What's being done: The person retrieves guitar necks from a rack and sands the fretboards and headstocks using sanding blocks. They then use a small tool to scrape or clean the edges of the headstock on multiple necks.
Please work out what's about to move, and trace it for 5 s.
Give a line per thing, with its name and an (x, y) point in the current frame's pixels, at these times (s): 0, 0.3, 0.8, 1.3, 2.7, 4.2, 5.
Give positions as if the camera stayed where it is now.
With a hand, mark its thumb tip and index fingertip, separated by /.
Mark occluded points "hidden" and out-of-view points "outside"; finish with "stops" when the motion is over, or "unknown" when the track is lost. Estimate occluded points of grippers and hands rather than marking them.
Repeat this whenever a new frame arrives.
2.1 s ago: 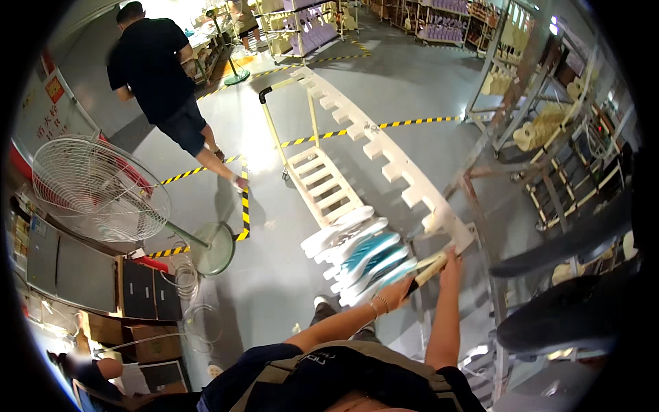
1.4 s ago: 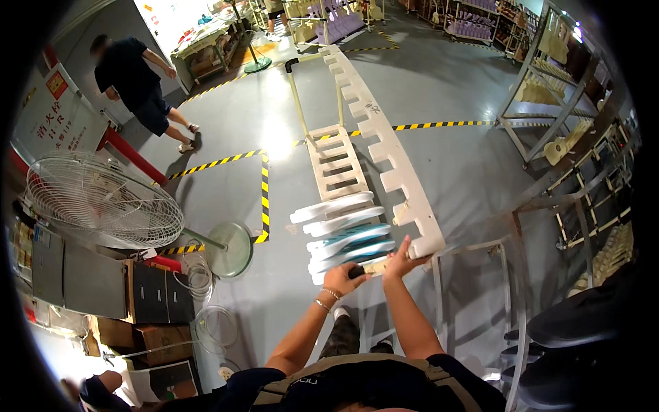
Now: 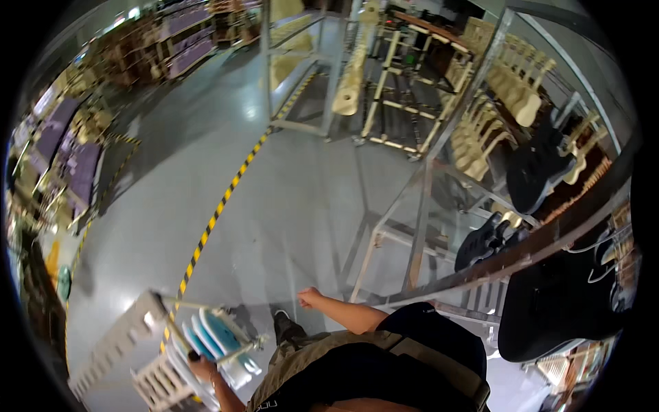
white cart with guitar bodies: (170, 360) (178, 341) hidden hidden hidden (188, 350) (188, 350)
guitar neck with pale-striped reddish headstock: hidden hidden hidden hidden (444, 27) (336, 100) (309, 147)
guitar neck with amber headstock: hidden hidden hidden hidden (430, 27) (391, 33) (282, 128)
left hand: (198, 355)/(190, 351) (182, 340)/(173, 344) (215, 249)/(200, 251) (279, 151)/(266, 144) (426, 53)/(424, 49) (336, 96)/(330, 98) (318, 148)/(285, 153)
right hand: (290, 302)/(293, 304) (341, 272)/(343, 277) (359, 238)/(357, 244) (385, 186)/(383, 190) (451, 41)/(451, 34) (410, 44)/(406, 39) (293, 114)/(298, 119)

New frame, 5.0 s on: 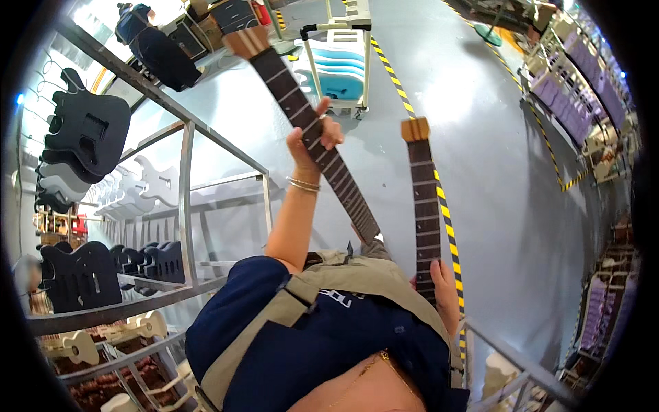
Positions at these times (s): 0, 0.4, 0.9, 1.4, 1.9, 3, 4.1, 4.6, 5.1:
guitar neck with pale-striped reddish headstock: (319, 144) (277, 120) (232, 69) (186, 52) (142, 72) (110, 106) (95, 103) (99, 91) (103, 83)
guitar neck with amber headstock: (427, 221) (391, 135) (303, 61) (271, 31) (221, 38) (130, 74) (115, 79) (122, 71) (127, 70)
left hand: (293, 130)/(329, 99) (263, 105)/(269, 90) (235, 63)/(235, 55) (177, 46)/(186, 48) (131, 73)/(140, 71) (95, 117)/(101, 112) (84, 110)/(87, 107) (89, 96)/(92, 94) (91, 88)/(95, 86)
right hand: (435, 260)/(425, 266) (412, 159)/(398, 174) (327, 65)/(324, 83) (280, 25)/(278, 39) (223, 34)/(228, 43) (130, 71)/(133, 72) (115, 74)/(117, 78) (120, 72)/(122, 68) (125, 71)/(125, 69)

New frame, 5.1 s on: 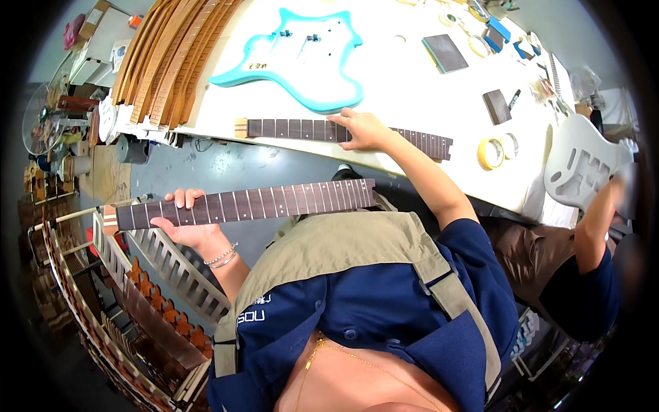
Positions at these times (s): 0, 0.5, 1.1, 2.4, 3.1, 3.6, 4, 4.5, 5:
guitar neck with pale-striped reddish headstock: (239, 205) (237, 181) (215, 164) (256, 96) (268, 83) (326, 105) (315, 123) (296, 112) (271, 135)
guitar neck with amber headstock: (345, 132) (342, 120) (333, 90) (345, 90) stops
dark gray sanding block with blue core: (496, 106) (496, 106) (496, 106) (496, 106) (496, 106) (500, 109) (476, 112) (428, 129) (225, 135)
left hand: (151, 223)/(168, 198) (149, 194)/(167, 173) (134, 185)/(150, 163) (130, 98)/(148, 87) (179, 65)/(190, 50) (144, 83)/(151, 58) (104, 117)/(109, 101) (127, 111)/(140, 101) (140, 130)/(160, 115)
right hand: (345, 144)/(332, 117) (339, 132)/(334, 107) (340, 99)/(325, 77) (371, 126)/(384, 100) (377, 137)/(386, 120) (479, 106)/(495, 97) (471, 110)/(482, 100) (425, 127)/(438, 116) (237, 149)/(254, 105)

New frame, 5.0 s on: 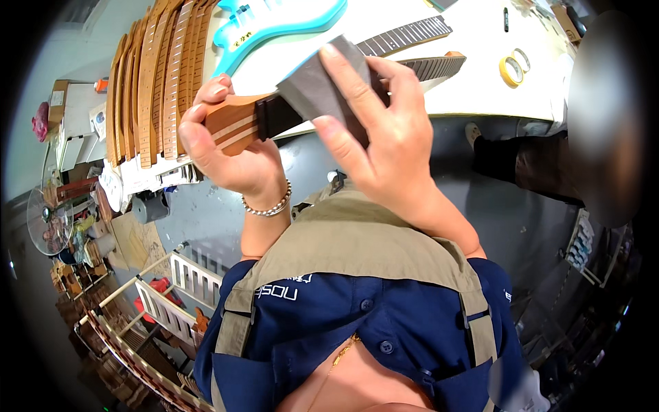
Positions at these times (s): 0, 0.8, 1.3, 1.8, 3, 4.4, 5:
guitar neck with pale-striped reddish headstock: (376, 84) (425, 69) (376, 74) (359, 77) (360, 87) (367, 77) (380, 99)
dark gray sanding block with blue core: (332, 91) (495, 74) (482, 94) (475, 94) (466, 87) (498, 17) (484, 18)
left hand: (181, 134)/(206, 105) (216, 143)/(194, 127) (140, 75)/(153, 78) (168, 84)/(184, 87) (143, 133)/(179, 120) (182, 119)/(200, 92) (218, 138)/(207, 138)
right hand: (328, 118)/(343, 56) (492, 69)/(493, 64) (477, 92)/(481, 85) (468, 92)/(475, 82) (450, 96)/(458, 78) (433, 92)/(420, 61) (474, 29)/(487, 17)

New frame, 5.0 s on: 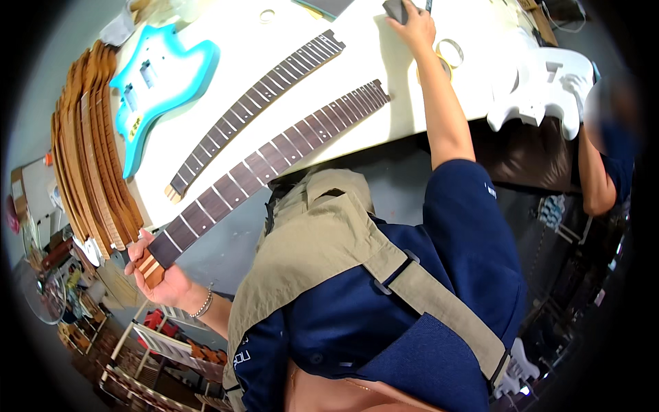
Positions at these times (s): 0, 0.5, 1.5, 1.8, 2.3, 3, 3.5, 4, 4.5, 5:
guitar neck with pale-striped reddish headstock: (263, 167) (279, 164) (213, 224) (207, 227) (217, 221) stops
dark gray sanding block with blue core: (398, 10) (312, 133) (236, 198) (192, 235) (156, 290) (175, 271) (170, 283) (190, 247) (233, 208) (160, 293)
left hand: (137, 270)/(131, 271) (130, 266)/(125, 265) (165, 268)/(172, 269) (165, 274)/(172, 274) (172, 272)/(180, 276) (173, 275)/(181, 278) (174, 272)/(182, 276) (170, 268)/(177, 272) (171, 265)/(177, 266) (178, 274)/(184, 274)
right hand: (388, 24)/(407, 4) (306, 130)/(313, 102) (243, 169)/(247, 142) (212, 201)/(210, 171) (184, 235)/(175, 212) (196, 229)/(192, 204) (193, 238)/(185, 215) (212, 207)/(212, 181) (240, 187)/(254, 148) (186, 244)/(180, 206)

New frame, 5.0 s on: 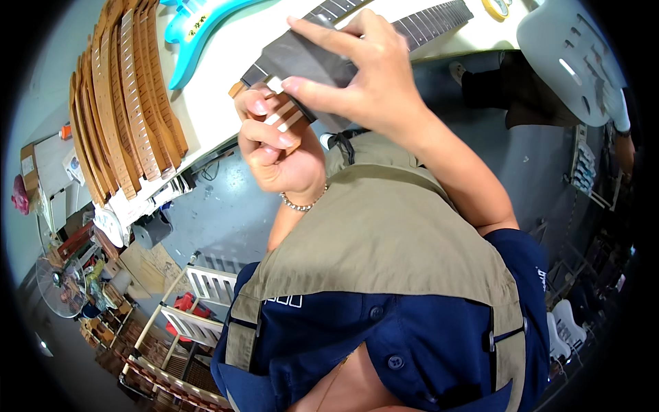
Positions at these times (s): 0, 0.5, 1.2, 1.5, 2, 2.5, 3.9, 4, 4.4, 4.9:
guitar neck with pale-striped reddish headstock: (355, 57) (354, 56) (358, 43) (378, 34) (370, 33) (357, 38) (387, 43) stops
guitar neck with amber headstock: (321, 15) (321, 15) (321, 15) (321, 15) (321, 15) (321, 15) (321, 29) (322, 30) (304, 11) (317, 2)
dark gray sanding block with blue core: (311, 67) (307, 71) (349, 41) (460, 11) (471, 15) (444, 37) outside outside outside outside
left hand: (275, 146)/(285, 146) (269, 140)/(281, 142) (232, 137)/(240, 145) (216, 134)/(221, 146) (263, 72)/(257, 58) (286, 66)/(286, 61) (254, 109)/(228, 94) (254, 107)/(233, 91) (190, 71)/(170, 64) (123, 57)/(132, 52)
right hand: (304, 87)/(310, 30) (309, 89)/(320, 27) (354, 49)/(354, 10) (448, 9)/(457, 1) (457, 14)/(466, 4) (449, 26)/(440, 20) outside outside outside outside

